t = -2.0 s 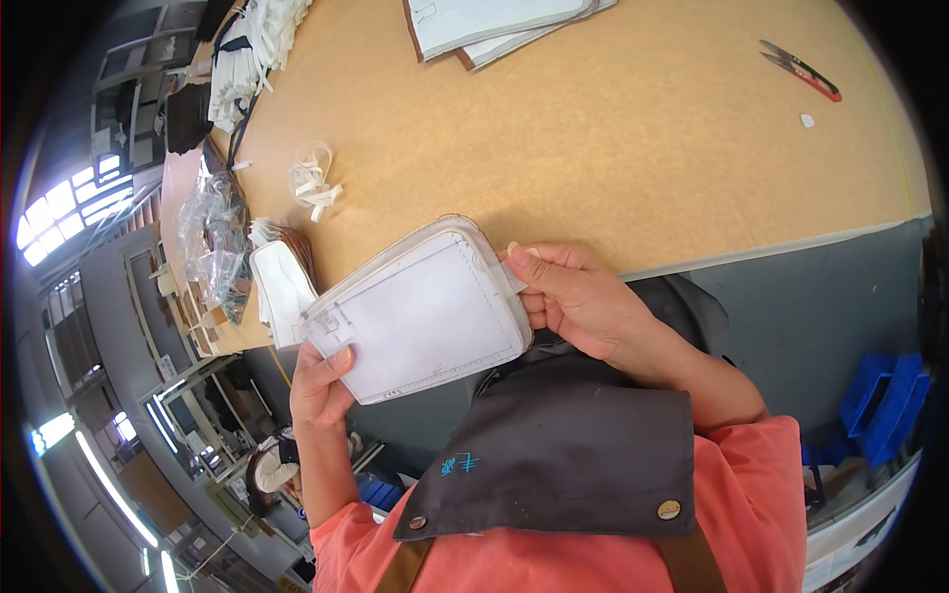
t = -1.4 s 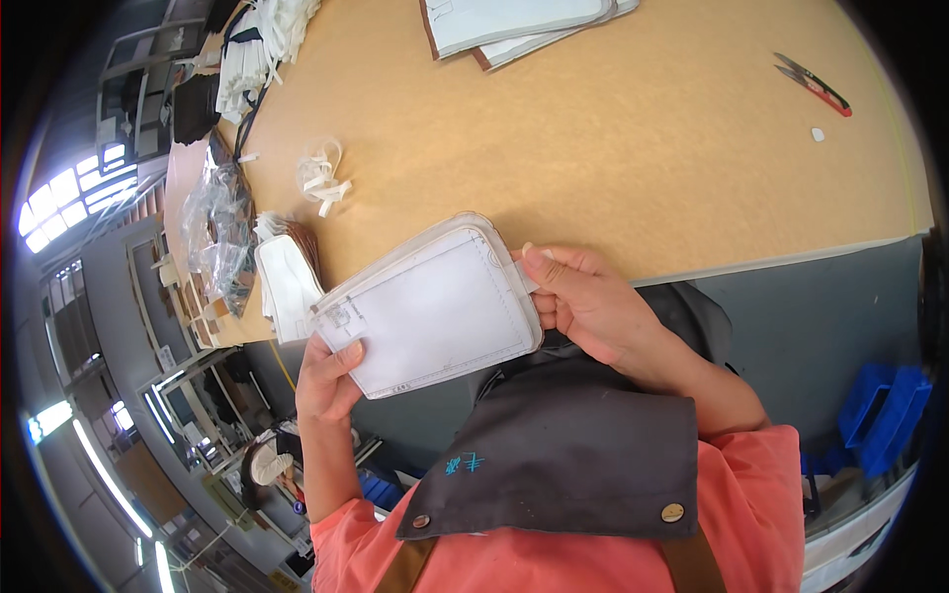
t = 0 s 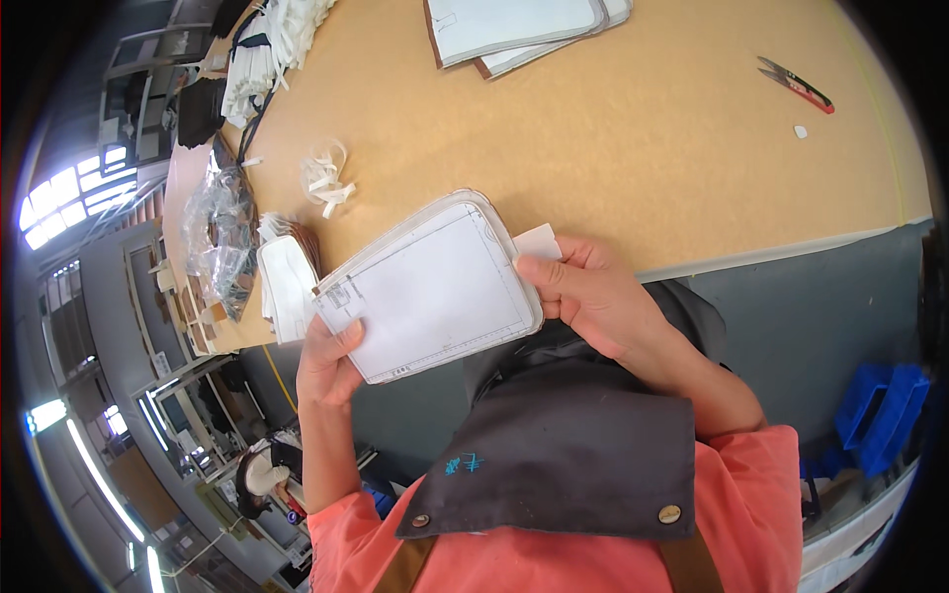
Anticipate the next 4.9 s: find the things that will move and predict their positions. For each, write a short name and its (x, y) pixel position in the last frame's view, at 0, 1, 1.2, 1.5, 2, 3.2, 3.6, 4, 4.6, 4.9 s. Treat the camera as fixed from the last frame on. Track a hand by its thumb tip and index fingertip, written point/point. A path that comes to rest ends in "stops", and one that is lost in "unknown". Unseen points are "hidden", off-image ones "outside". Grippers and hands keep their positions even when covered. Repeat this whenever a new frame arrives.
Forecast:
white and brown leather pouch panel with paper template: (429, 291) (435, 279) (437, 277) (441, 266) (460, 259) (453, 240) (470, 255) (469, 256) (437, 347) (452, 360)
left hand: (359, 325)/(364, 279) (370, 322)/(370, 279) (373, 324)/(371, 280) (383, 321)/(376, 275) (405, 321)/(394, 270) (402, 307)/(392, 261) (420, 316)/(407, 267) (419, 316)/(410, 269) (406, 368)/(425, 303) (416, 377)/(452, 312)
right hand: (527, 253)/(500, 262) (516, 269)/(499, 251) (517, 264)/(502, 248) (531, 248)/(524, 230) (524, 219)/(522, 187) (546, 232)/(556, 198) (529, 215)/(528, 182) (560, 216)/(578, 134) (472, 365)/(446, 312) (491, 372)/(475, 330)

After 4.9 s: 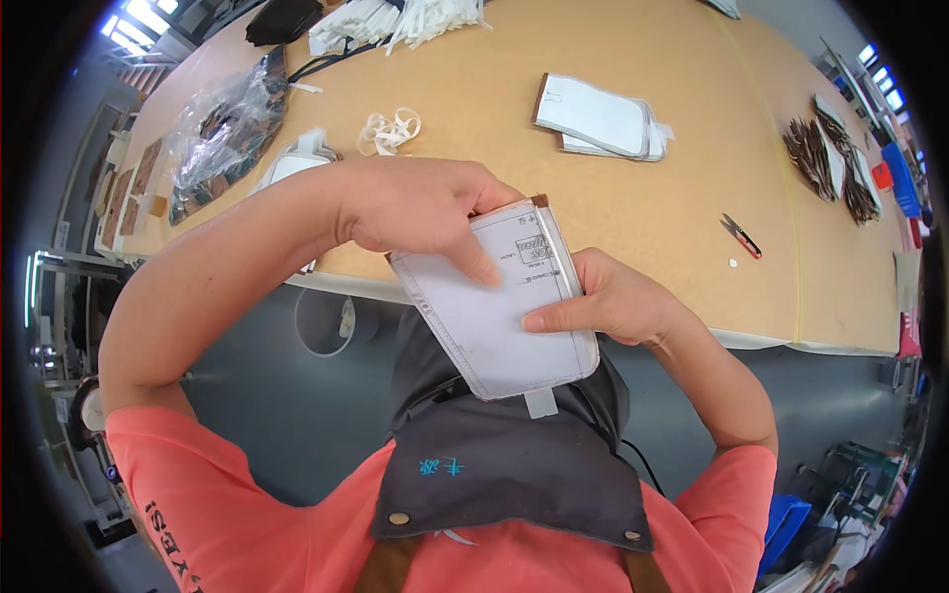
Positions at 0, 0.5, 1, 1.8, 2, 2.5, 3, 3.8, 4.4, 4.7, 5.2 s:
white and brown leather pouch panel with paper template: (501, 301) (519, 296) (572, 263) (562, 265) (560, 261) (555, 253) (549, 248) (498, 242) (499, 246) (496, 252) (517, 284)
left hand: (494, 289)/(526, 261) (533, 261)/(553, 233) (477, 197)/(508, 206) (513, 245)/(532, 254) (506, 252)/(513, 256) (505, 267)/(511, 249) (496, 269)/(482, 229) (465, 252)/(478, 238) (478, 265)/(481, 244) (474, 262)/(479, 248) (499, 280)/(502, 257)
right hand: (530, 319)/(506, 296) (548, 304)/(533, 267) (596, 268)/(592, 233) (591, 277)/(589, 244) (584, 278)/(584, 245) (578, 278)/(580, 247) (564, 276)/(562, 249) (568, 258)/(534, 256) (558, 268)/(560, 248) (550, 281)/(561, 248) (555, 264)/(544, 238)

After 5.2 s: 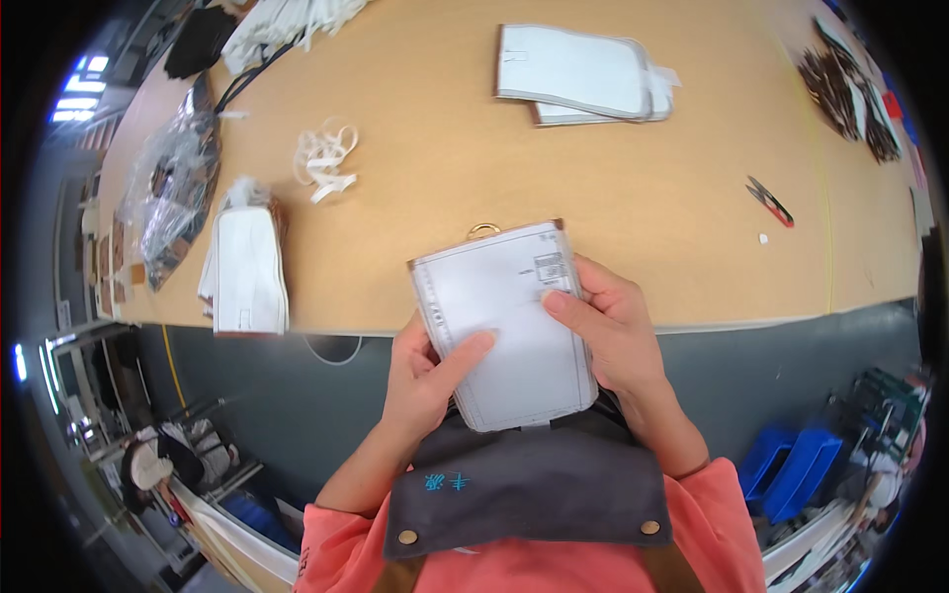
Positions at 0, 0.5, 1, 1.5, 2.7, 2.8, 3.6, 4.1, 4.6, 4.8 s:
white and brown leather pouch panel with paper template: (504, 326) (528, 345) (519, 351) (515, 340) (523, 340) (530, 345) (522, 350) (516, 355) (620, 339) (635, 348)
left hand: (481, 328)/(482, 288) (475, 323)/(481, 264) (471, 339)/(456, 278) (458, 329)/(452, 278) (481, 319)/(443, 268) (484, 326)/(452, 275) (485, 361)/(454, 309) (481, 379)/(452, 329) (554, 388)/(555, 350) (561, 391)/(574, 367)
right hand: (548, 296)/(530, 256) (577, 309)/(564, 267) (566, 326)/(577, 263) (560, 333)/(579, 263) (556, 312)/(586, 248) (558, 318)/(580, 256) (556, 354)/(583, 288) (557, 379)/(583, 317) (628, 343)/(624, 306) (632, 354)/(629, 308)

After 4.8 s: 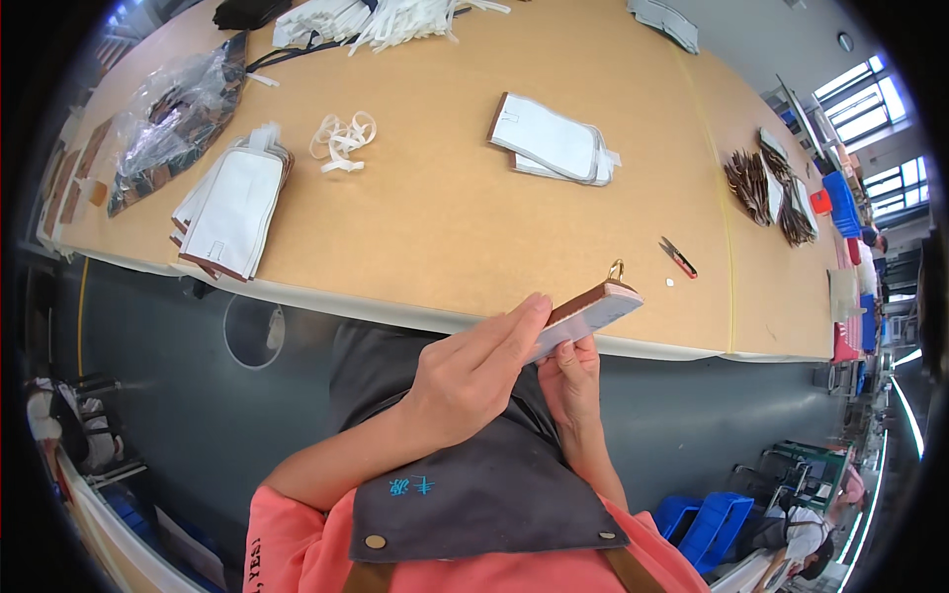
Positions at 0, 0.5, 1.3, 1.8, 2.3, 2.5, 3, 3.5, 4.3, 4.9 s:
white and brown leather pouch panel with paper template: (569, 322) (551, 330) (564, 329) (581, 272) (546, 250) (476, 301) (444, 344) (455, 342) (454, 335) (454, 329)
left hand: (514, 341)/(535, 301) (512, 344)/(513, 293) (528, 344)/(530, 298) (492, 282)/(450, 210) (496, 271)/(491, 238) (438, 291)/(442, 270) (432, 321)/(439, 292) (442, 319)/(443, 302) (429, 317)/(433, 303) (434, 313)/(437, 303)
right hand: (562, 341)/(560, 310) (565, 348)/(560, 313) (570, 346)/(569, 311) (597, 298)/(595, 265) (660, 289)/(654, 246) (593, 305)/(604, 237) (505, 283)/(483, 286) (515, 296)/(509, 302) (490, 320)/(483, 288) (489, 318)/(498, 281)

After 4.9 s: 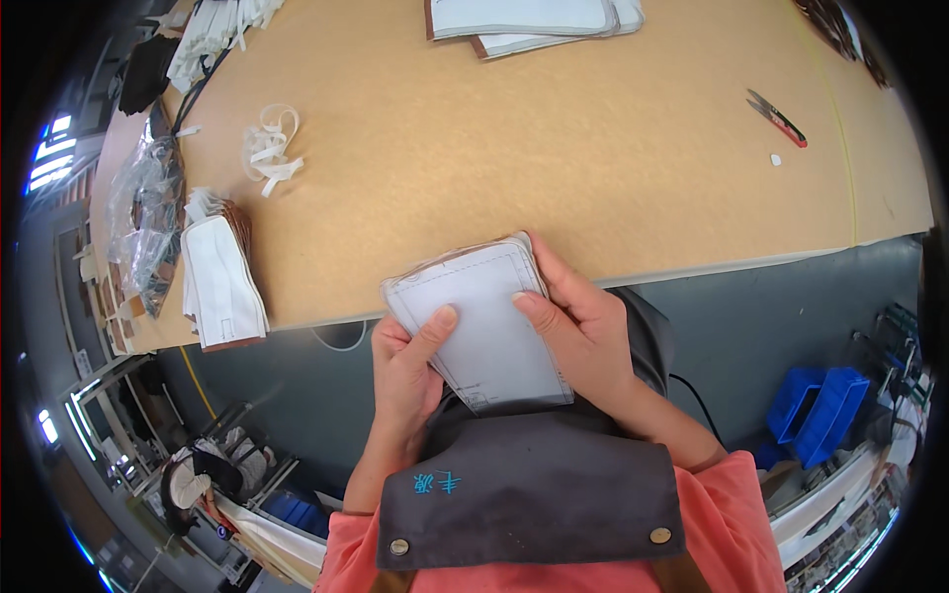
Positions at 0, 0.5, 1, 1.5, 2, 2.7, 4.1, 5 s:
white and brown leather pouch panel with paper template: (482, 322) (488, 327) (492, 331) (499, 338) (507, 334) (506, 329) (503, 347) (492, 340)
left hand: (450, 309)/(456, 285) (457, 317)/(463, 289) (464, 320)/(468, 289) (486, 321)/(489, 284) (489, 317)/(494, 284) (473, 310)/(473, 272) (471, 317)/(468, 278) (461, 314)/(462, 281)
right hand: (523, 295)/(524, 232) (521, 283)/(519, 234) (523, 281)/(515, 240) (561, 255)/(560, 242) (570, 245)/(564, 243) (541, 273)/(536, 233) (541, 301)/(553, 239) (526, 290)/(531, 236)

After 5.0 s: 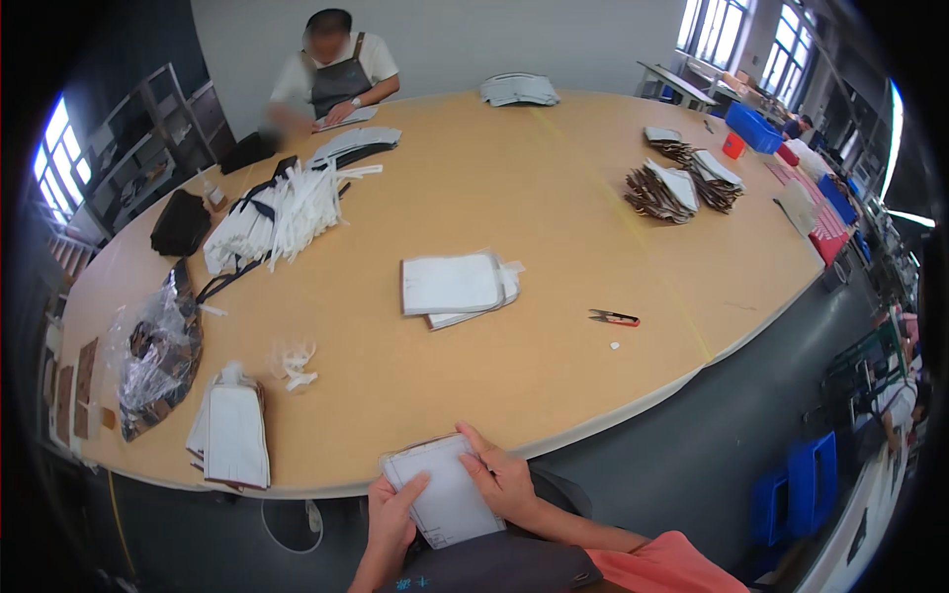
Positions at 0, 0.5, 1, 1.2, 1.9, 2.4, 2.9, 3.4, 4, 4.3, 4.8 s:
white and brown leather pouch panel with paper template: (446, 492) (440, 483) (441, 492) (432, 489) (433, 490) (433, 490) (436, 488) (422, 482) (417, 480) (419, 481) (427, 480)
left hand: (426, 476)/(425, 458) (418, 470)/(421, 453) (422, 494)/(423, 477) (417, 498)/(416, 480) (426, 504)/(420, 485) (424, 502)/(420, 485) (424, 501)/(419, 484) (407, 499)/(401, 481) (399, 493)/(390, 473) (400, 491)/(396, 472) (404, 482)/(408, 461)
right hand: (465, 460)/(465, 428) (464, 459)/(469, 407) (476, 481)/(476, 417) (484, 490)/(474, 436) (487, 476)/(476, 461) (486, 478)/(474, 464) (488, 473)/(474, 463) (472, 474)/(459, 455) (460, 469)/(455, 447) (462, 467)/(457, 447) (457, 460)/(459, 443)

